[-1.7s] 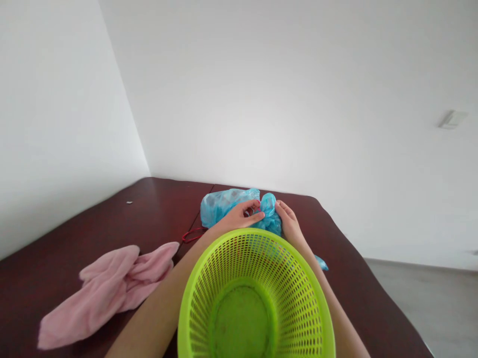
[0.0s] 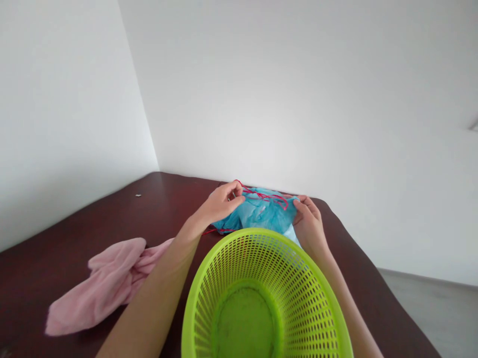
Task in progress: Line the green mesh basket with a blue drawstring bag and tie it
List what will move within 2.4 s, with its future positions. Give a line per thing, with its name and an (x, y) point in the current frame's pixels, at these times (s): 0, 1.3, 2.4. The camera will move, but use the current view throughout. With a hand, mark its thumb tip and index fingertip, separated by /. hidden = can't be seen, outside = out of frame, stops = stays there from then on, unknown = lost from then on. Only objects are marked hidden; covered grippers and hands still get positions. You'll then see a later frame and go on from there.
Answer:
blue drawstring bag: (267, 214) (261, 210) (255, 210)
left hand: (245, 196)/(239, 199) (237, 187)/(236, 174) (244, 194)/(245, 174)

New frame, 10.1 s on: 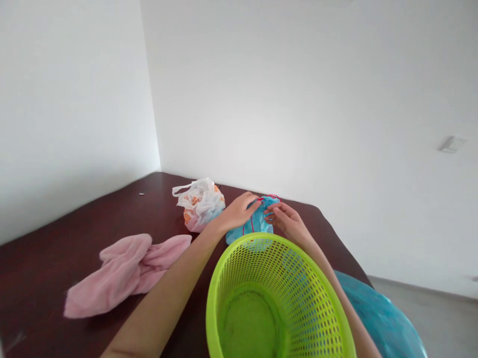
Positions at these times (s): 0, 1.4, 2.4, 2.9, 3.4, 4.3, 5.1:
blue drawstring bag: (254, 223) (257, 223) (256, 219) (258, 226) (263, 227) (264, 223) (264, 221)
left hand: (261, 202)/(262, 205) (257, 207)/(249, 211) (244, 186)/(241, 196) (261, 215)/(262, 210) (264, 208)/(267, 210) (245, 204)/(251, 199) (223, 175)/(222, 181)
right hand: (274, 207)/(270, 211) (288, 201)/(288, 209) (281, 213)/(283, 223) (271, 215)/(274, 222) (281, 211)/(278, 216) (306, 201)/(303, 209) (320, 199)/(322, 210)

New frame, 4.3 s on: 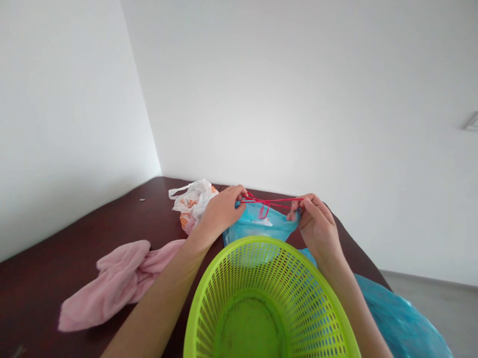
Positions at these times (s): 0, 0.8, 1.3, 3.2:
left hand: (240, 205)/(246, 199) (211, 176)/(210, 182) (232, 210)/(218, 224) (214, 199)/(219, 198)
right hand: (302, 199)/(301, 207) (320, 195)/(323, 207) (336, 191)/(337, 210) (314, 196)/(320, 206)

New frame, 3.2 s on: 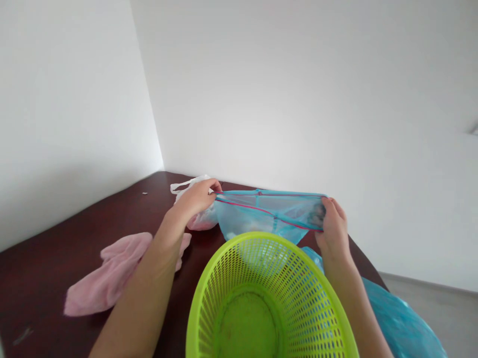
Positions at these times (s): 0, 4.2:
blue drawstring bag: (265, 217) (335, 219)
left hand: (217, 195)/(221, 194) (231, 217)/(236, 208)
right hand: (316, 195)/(322, 205) (354, 168)/(351, 161)

